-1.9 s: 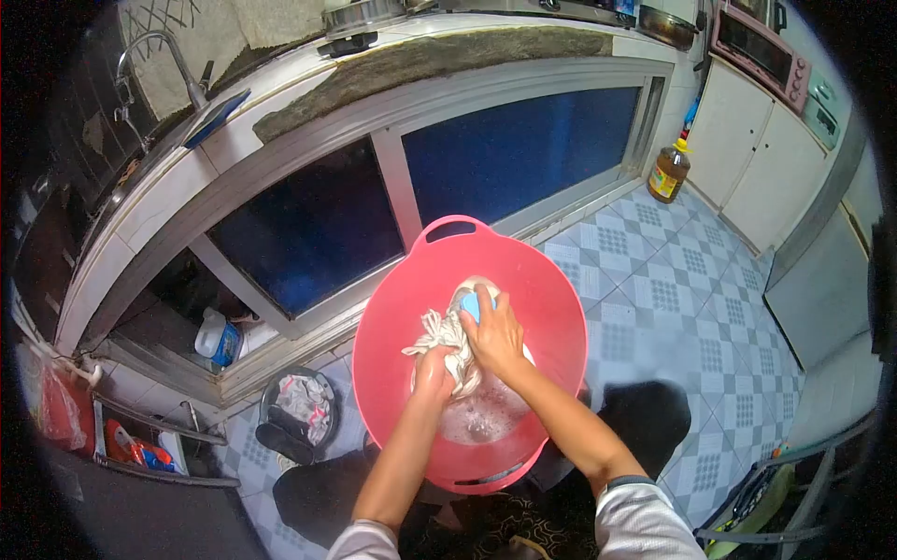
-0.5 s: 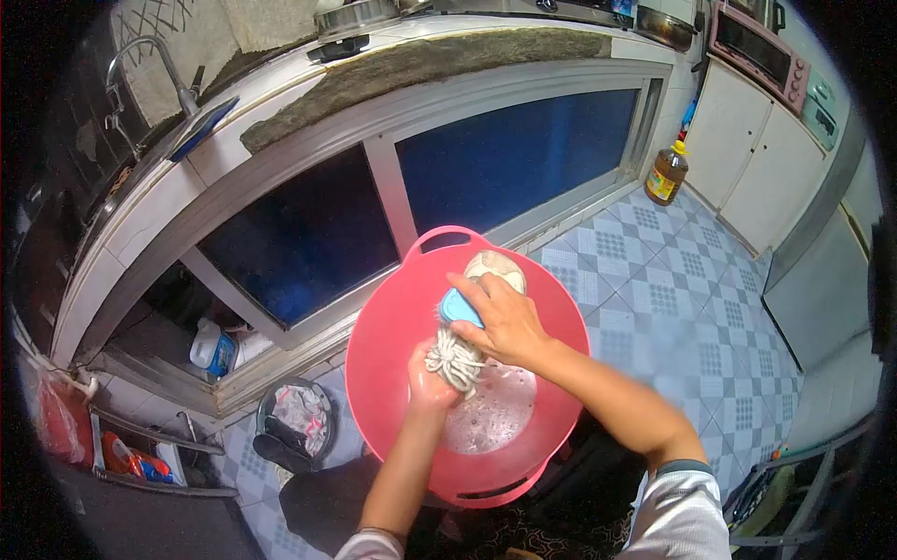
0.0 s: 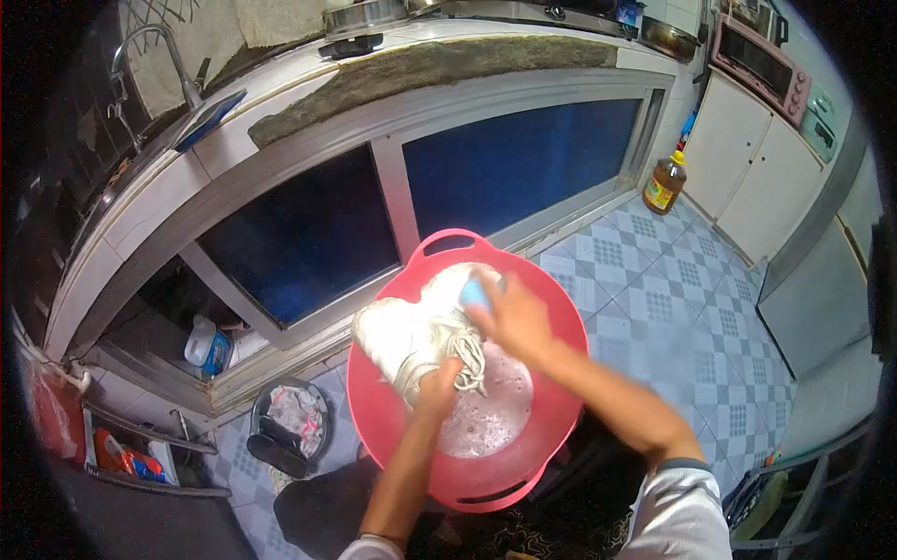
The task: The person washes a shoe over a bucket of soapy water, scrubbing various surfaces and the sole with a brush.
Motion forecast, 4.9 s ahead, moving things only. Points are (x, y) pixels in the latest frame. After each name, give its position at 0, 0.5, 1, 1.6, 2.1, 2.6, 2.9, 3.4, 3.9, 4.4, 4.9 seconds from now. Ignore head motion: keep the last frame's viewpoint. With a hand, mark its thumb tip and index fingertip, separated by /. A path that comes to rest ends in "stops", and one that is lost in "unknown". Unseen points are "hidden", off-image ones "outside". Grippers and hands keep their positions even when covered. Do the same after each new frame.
white lace-up sneaker: (425, 325) (439, 342) (451, 350) (458, 353) (464, 351) (466, 354) (446, 349) (452, 352) (442, 355) (438, 355) (442, 345)
blue scrub brush: (476, 294) (477, 318) (480, 323) (456, 328) (428, 342) (439, 335) (462, 335) (513, 300) (472, 337) (493, 317) (456, 375)
left hand: (461, 363)/(463, 351) (484, 380)/(482, 375) (490, 384)/(481, 361) (501, 381)/(494, 352) (497, 382)/(494, 356) (487, 384)/(485, 365) (476, 376)/(474, 360) (484, 383)/(474, 363) (475, 387)/(478, 370) (463, 383)/(465, 366) (471, 384)/(474, 369)
right hand: (471, 312)/(478, 270) (473, 334)/(468, 294) (476, 338)/(472, 298) (458, 338)/(459, 287) (436, 341)/(426, 299) (438, 354)/(423, 317) (456, 358)/(454, 317) (502, 313)/(501, 280) (470, 355)/(467, 317) (489, 328)/(487, 299) (459, 387)/(449, 344)

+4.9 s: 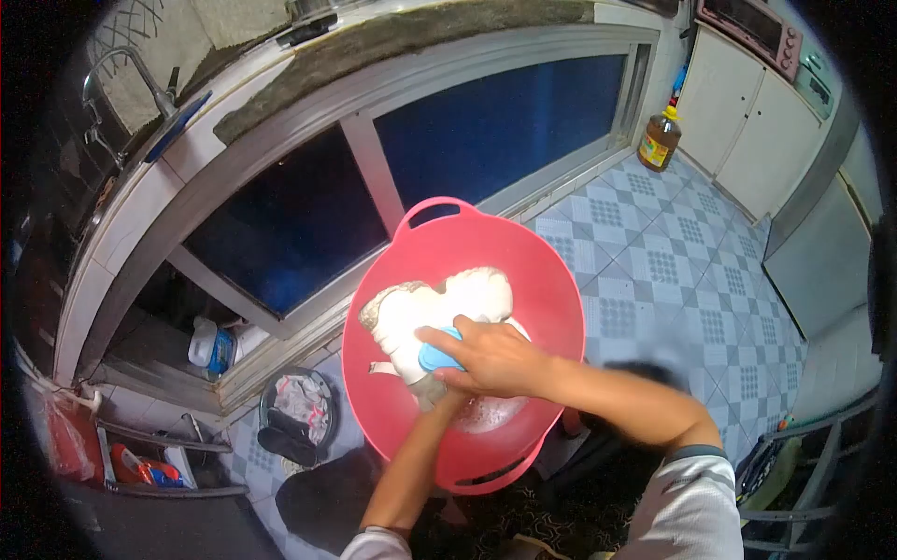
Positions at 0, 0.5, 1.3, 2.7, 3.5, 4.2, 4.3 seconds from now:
white lace-up sneaker: (432, 319) (434, 325) (451, 315) (471, 303) (469, 313) (447, 303) (449, 301)
blue scrub brush: (442, 350) (493, 275) (526, 255) (548, 369) (512, 272) (510, 251) (510, 246)
left hand: (465, 358)/(468, 341) (459, 353)/(460, 339) (432, 333)/(437, 312) (411, 318)/(439, 304) (447, 333)/(455, 308) (405, 322)/(429, 305) (410, 320)/(437, 304)
right hand: (445, 363)/(432, 318) (486, 296)/(496, 260) (513, 257)/(536, 245) (531, 299)/(491, 306) (500, 275)/(501, 257) (490, 259)/(493, 240) (492, 256)/(500, 226)

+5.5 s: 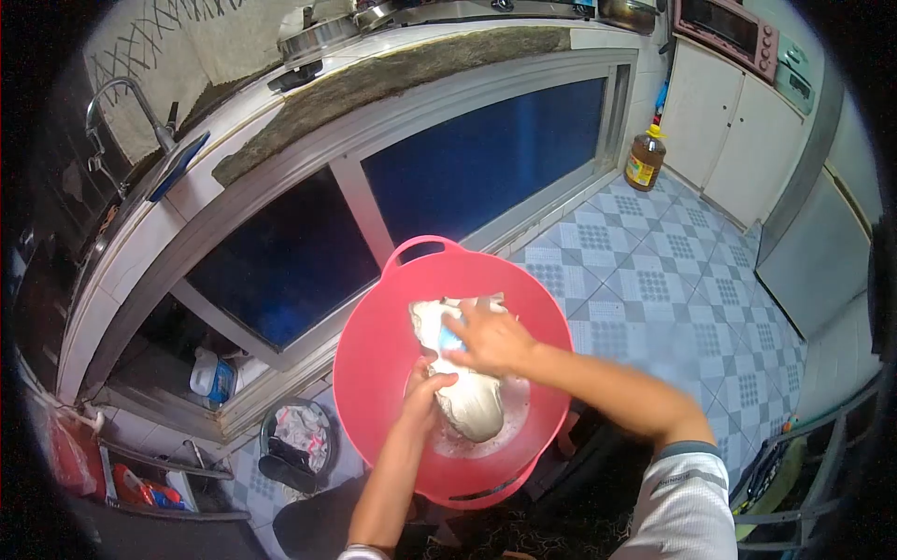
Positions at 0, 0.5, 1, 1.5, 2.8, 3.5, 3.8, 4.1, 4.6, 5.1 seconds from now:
white lace-up sneaker: (461, 364) (458, 383) (451, 390) (453, 391) (406, 354) (426, 368) (445, 383) (443, 383) (444, 384) (456, 387)
blue scrub brush: (453, 336) (465, 309) (458, 344) (447, 377) hidden (444, 342) (446, 335) (443, 357) (456, 323) (419, 370)
left hand: (453, 378)/(439, 353) (442, 400)/(431, 373) (443, 403)/(431, 380) (441, 403)/(429, 382) (410, 361)/(400, 349) (412, 366)/(415, 355) (437, 392)/(415, 364) (434, 394)/(409, 361) (434, 394)/(411, 362) (441, 404)/(429, 364)
right hand: (448, 351)/(453, 318) (458, 326)/(461, 295) (456, 359)/(462, 330) (450, 378)/(456, 347) (491, 441)/(497, 434) (453, 351)/(457, 320) (450, 350)/(441, 316) (447, 366)/(433, 332) (454, 348)/(443, 314) (425, 374)/(401, 339)

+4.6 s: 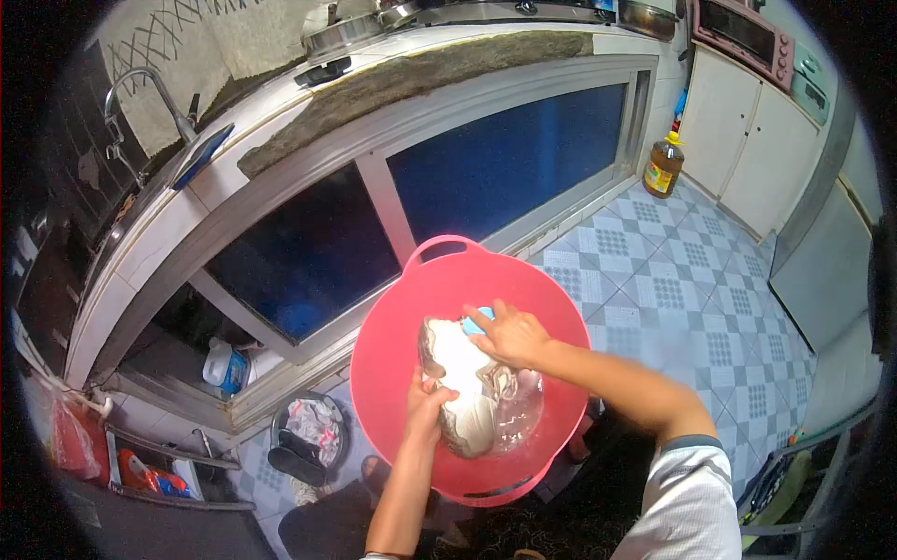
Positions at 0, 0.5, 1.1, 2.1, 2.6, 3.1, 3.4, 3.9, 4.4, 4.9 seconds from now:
white lace-up sneaker: (462, 382) (474, 386) (475, 397) (469, 380) (460, 350) (469, 356) (453, 351) (447, 367) (442, 361) (449, 365)
blue scrub brush: (478, 322) (440, 368) (452, 337) (472, 302) (527, 305) (492, 307) (491, 305) (441, 356) (447, 347) (429, 360)
left hand: (453, 392)/(430, 359) (459, 402)/(449, 362) (458, 408)/(456, 370) (453, 405)/(427, 355) (464, 394)/(399, 341) (423, 367)/(470, 360) (418, 363)/(462, 350) (419, 377)/(441, 367) (420, 378)/(459, 369) (424, 380)/(458, 371)
right hand: (474, 346)/(465, 313) (446, 372)/(424, 336) (454, 356)/(434, 323) (467, 314)/(475, 284) (504, 285)/(496, 298) (473, 325)/(478, 280) (460, 323)/(460, 280) (443, 387)/(431, 347) (448, 359)/(442, 319) (428, 364)/(423, 325)

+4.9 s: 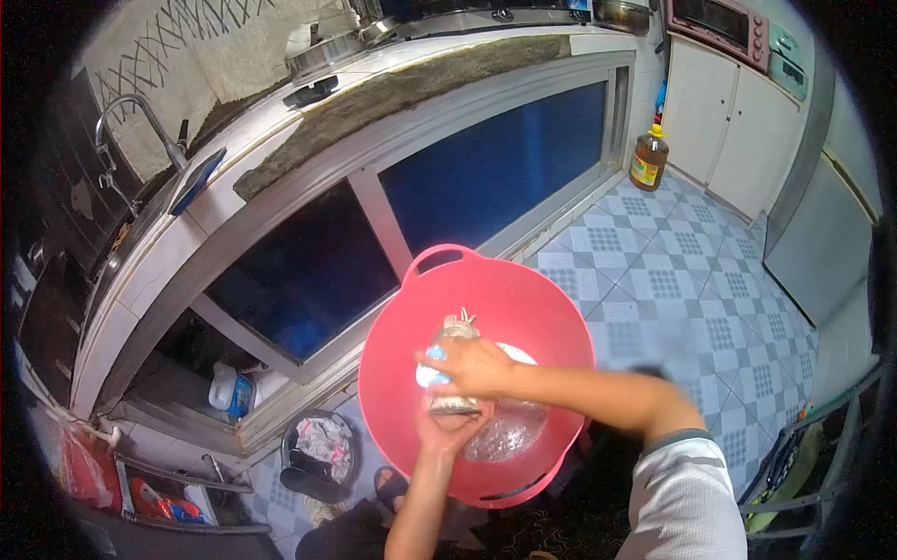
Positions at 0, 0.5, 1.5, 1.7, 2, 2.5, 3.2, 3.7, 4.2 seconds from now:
white lace-up sneaker: (454, 371) (467, 374) (494, 399) (485, 370) (461, 362) (461, 356) (476, 351) (473, 320) (478, 331)
blue scrub brush: (435, 367) (468, 312) (453, 336) (454, 366) (460, 362) (457, 361) (524, 341) (526, 299) (525, 300)
left hand: (431, 388)/(464, 376) (435, 386)/(465, 374) (481, 387)/(469, 375) (465, 383)/(459, 373) (445, 383)/(444, 369) (441, 382)/(437, 368) (434, 392)/(438, 388) (415, 369)/(428, 367) (431, 348)/(459, 335)
right hand: (435, 371)/(426, 334) (459, 329)/(464, 300) (454, 367)/(455, 328) (454, 371)/(461, 340) (462, 374)/(465, 344) (464, 362)/(470, 337) (499, 316)/(490, 325) (499, 298)/(497, 271) (500, 302)/(492, 279)

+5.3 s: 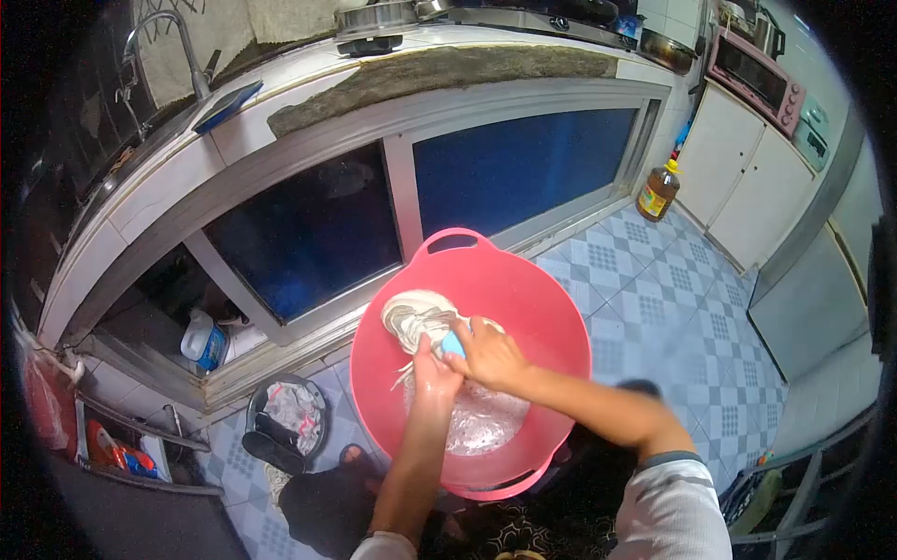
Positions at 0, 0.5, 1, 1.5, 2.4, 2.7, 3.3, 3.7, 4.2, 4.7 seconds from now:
white lace-up sneaker: (436, 330) (431, 341) (434, 348) (430, 356) (432, 352) (438, 353) (451, 358) (447, 348) (444, 355) (437, 364)
blue scrub brush: (453, 344) (459, 325) (459, 305) (442, 306) (459, 302) (443, 312) (470, 300) (463, 292) (464, 279) (461, 307)
left hand: (420, 332)/(442, 319) (426, 339)/(444, 331) (428, 341)/(447, 337) (434, 338)/(451, 332) (448, 345)/(458, 345) (452, 344)/(464, 341) (461, 350)/(472, 349) (466, 361)/(462, 343) (459, 371)/(458, 369) (483, 379)/(482, 383)
right hand: (447, 354)/(457, 320) (453, 341)/(464, 312) (449, 318)/(467, 304) (433, 311)/(454, 310) (444, 300)/(470, 296) (430, 298)/(457, 298) (456, 274)/(478, 281) (455, 310)/(455, 281) (453, 294)/(461, 268) (458, 317)/(462, 292)

